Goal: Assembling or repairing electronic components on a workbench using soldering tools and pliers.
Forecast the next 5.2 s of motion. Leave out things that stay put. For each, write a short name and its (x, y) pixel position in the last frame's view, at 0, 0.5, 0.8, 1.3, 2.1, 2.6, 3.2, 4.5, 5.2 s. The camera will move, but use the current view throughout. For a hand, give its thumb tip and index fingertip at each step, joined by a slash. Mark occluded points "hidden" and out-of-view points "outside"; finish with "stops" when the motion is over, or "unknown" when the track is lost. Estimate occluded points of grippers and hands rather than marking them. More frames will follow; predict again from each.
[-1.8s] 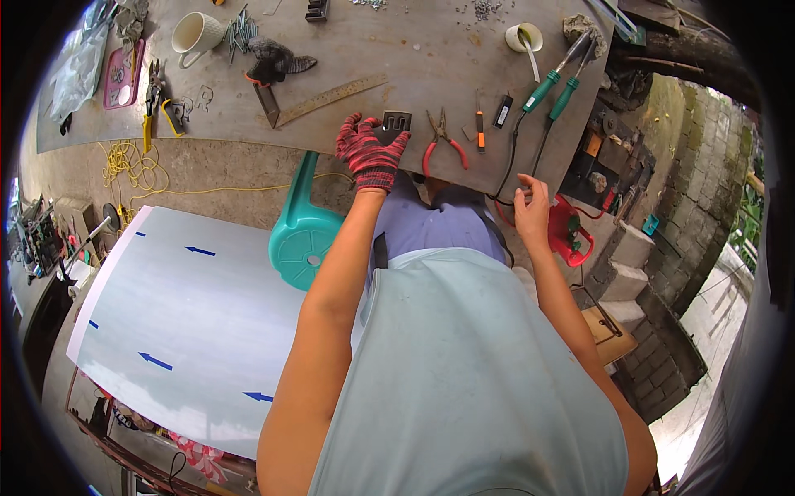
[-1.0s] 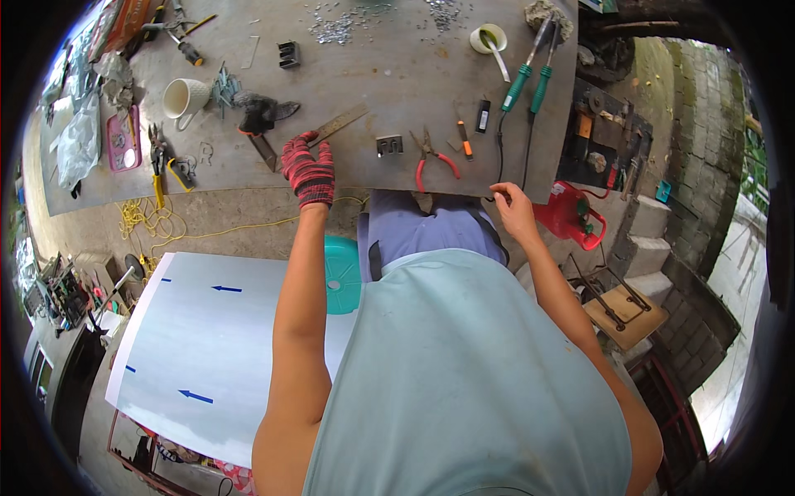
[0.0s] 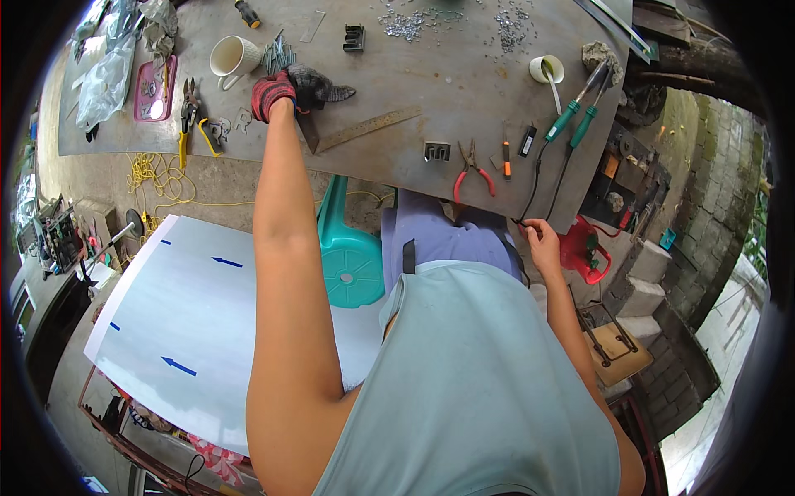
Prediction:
thin short metal strip: hidden (266, 73) (452, 139) (514, 231) (533, 273) (543, 271) (540, 267) (494, 226) (478, 183)
left hand: (283, 67)/(274, 78) (270, 81)/(267, 82) (428, 154)/(430, 140) (501, 234)/(515, 226) (525, 272)/(529, 263) (539, 279)/(540, 263) (532, 268)/(529, 259) (480, 218)/(484, 208) (446, 188)/(438, 174)
right hand: (531, 228)/(528, 223) (527, 223)/(524, 217) (506, 185)/(505, 162) (517, 230)/(509, 222) (539, 280)/(534, 270) (541, 288)/(527, 284) (549, 271)/(555, 260) (499, 244)/(504, 231) (486, 190)/(489, 185)

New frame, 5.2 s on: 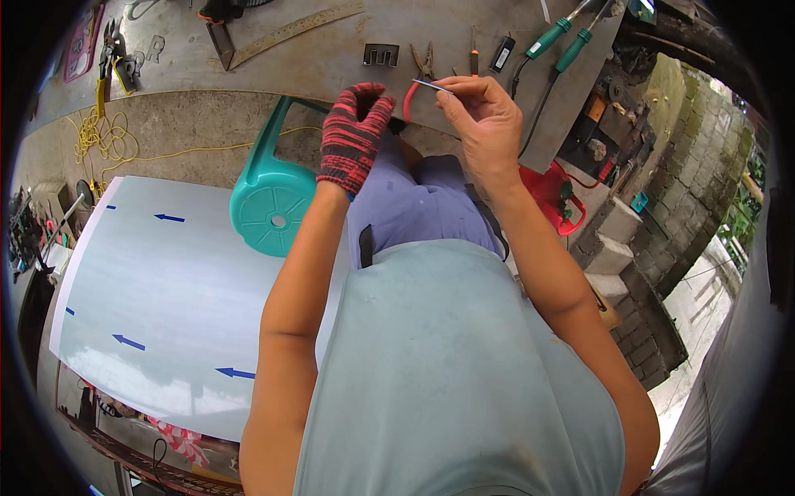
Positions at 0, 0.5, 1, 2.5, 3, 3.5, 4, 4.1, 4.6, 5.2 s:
thin short metal strip: (430, 86) (411, 56) (386, 51) hidden hidden hidden hidden hidden hidden (362, 50)
left hand: (387, 101)/(378, 85) (379, 72)/(368, 49) (355, 57)/(361, 51) (370, 44)/(354, 46) (351, 48)/(342, 48) (359, 51)/(351, 50) stops
right hand: (441, 96)/(446, 89) (422, 65)/(425, 59) (391, 52)/(394, 44) (434, 41)/(430, 31) (419, 52)/(420, 44) (386, 51)/(384, 41) (383, 51)/(386, 44) (383, 51)/(385, 44) (413, 40)/(410, 28) (447, 52)/(444, 44)

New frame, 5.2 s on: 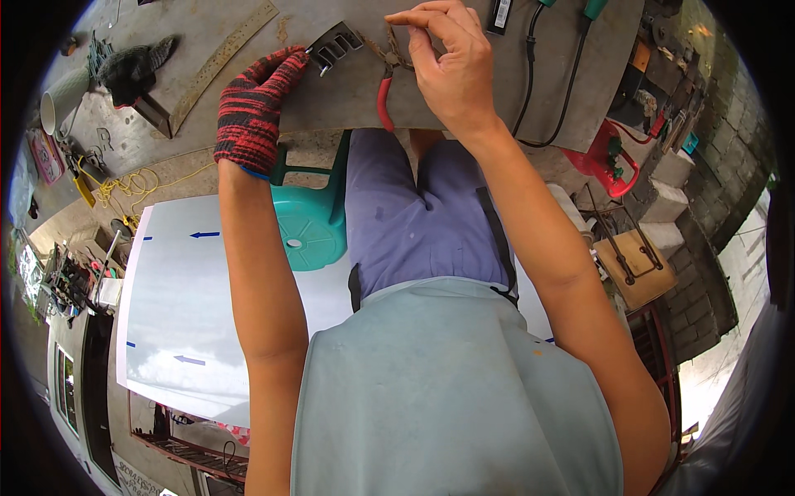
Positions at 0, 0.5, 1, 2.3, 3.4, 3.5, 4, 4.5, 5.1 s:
left hand: (299, 60)/(296, 53) (302, 60)/(300, 54) (308, 67)/(304, 60) (322, 67)/(302, 47) (305, 53)/(301, 52) (312, 49)/(304, 53) (311, 53)/(304, 55) (301, 64)/(297, 63) (306, 65)/(303, 63)
right hand: (412, 25)/(401, 15) (412, 36)/(391, 27) (400, 54)/(380, 44) (326, 36)/(319, 29) (328, 47)/(315, 37) (329, 46)/(313, 37) (325, 48)/(310, 37) (433, 41)/(419, 29) (432, 39)/(417, 24)

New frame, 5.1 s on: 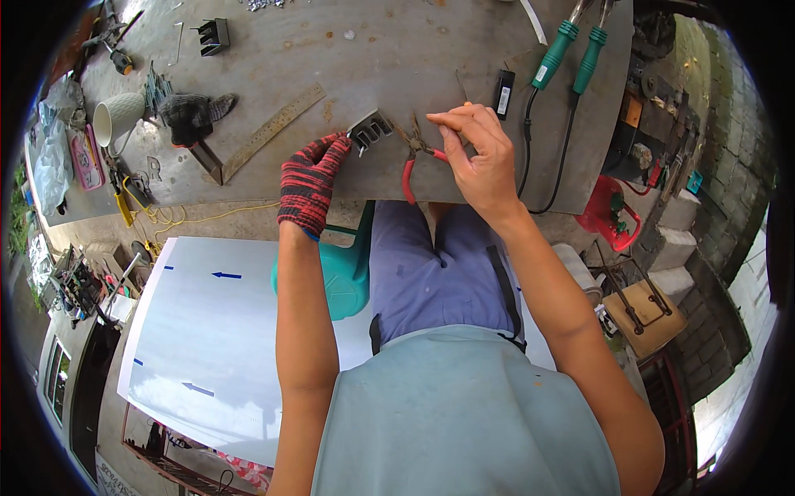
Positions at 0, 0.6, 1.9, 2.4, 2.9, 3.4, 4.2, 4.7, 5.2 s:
left hand: (345, 142)/(341, 138) (357, 143)/(351, 139) (363, 144)/(358, 140) (359, 145)/(356, 140) (355, 145)/(353, 139) (354, 138)/(348, 133) (345, 132)/(343, 129) stops
right hand: (447, 129)/(435, 118) (384, 55)/(371, 46) (298, 1)/(291, 2) (297, 7)/outside (357, 42)/(354, 32) (382, 115)/(379, 105) (367, 119)/(366, 111) (359, 123)/(361, 113) (415, 104)/(417, 93)

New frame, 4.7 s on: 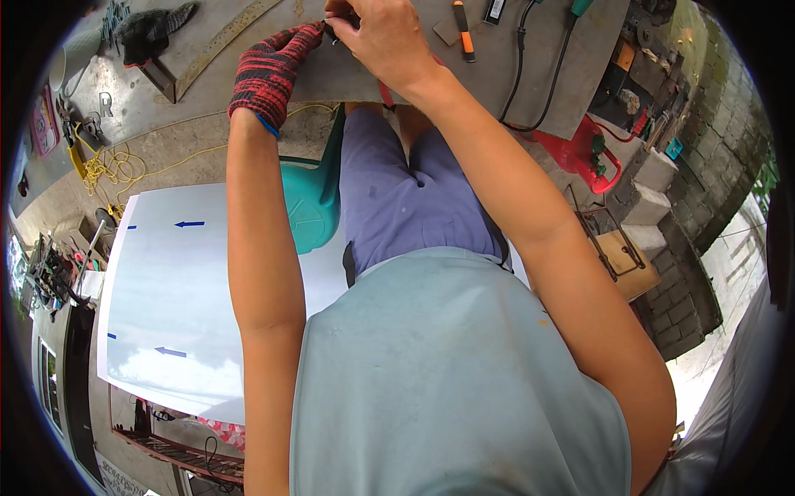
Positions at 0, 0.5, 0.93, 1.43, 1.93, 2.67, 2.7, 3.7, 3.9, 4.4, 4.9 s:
left hand: (317, 30)/(311, 33) (317, 30)/(310, 33) (310, 37)/(309, 38) (315, 37)/(311, 39) (320, 33)/(315, 36) (341, 52)/(314, 21) (341, 51)/(315, 21) (333, 59)/(320, 29) stops
right hand: (336, 15)/(340, 3) outside outside outside (334, 35)/(325, 25) outside outside unknown

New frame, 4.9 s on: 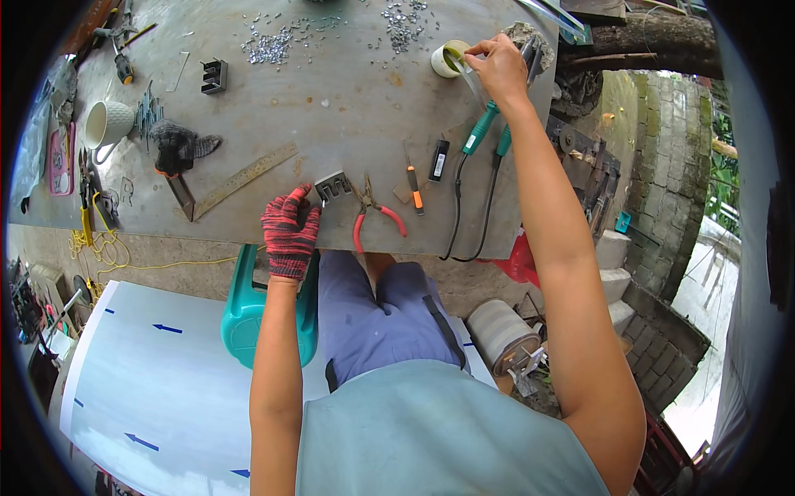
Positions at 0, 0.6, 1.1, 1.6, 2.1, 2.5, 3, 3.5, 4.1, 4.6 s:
thin short metal strip: (458, 56) (471, 56) (329, 187) (321, 182) (316, 187) (312, 185) (309, 183) (305, 181) hidden hidden
left hand: (315, 211)/(309, 187) (311, 206)/(310, 185) (307, 198)/(305, 177) (307, 193)/(306, 176) (305, 187)/(304, 175) (312, 182)/(305, 179) (306, 181)/(297, 177) (298, 187)/(292, 183) stops
right hand: (466, 56)/(470, 51) (480, 57)/(485, 52) (339, 188)/(341, 183) (329, 187)/(329, 181) (322, 182)/(322, 178) (324, 183)/(324, 177) (321, 184)/(319, 176) (384, 189)/(379, 182) (325, 203)/(327, 191) (314, 190)/(319, 184)

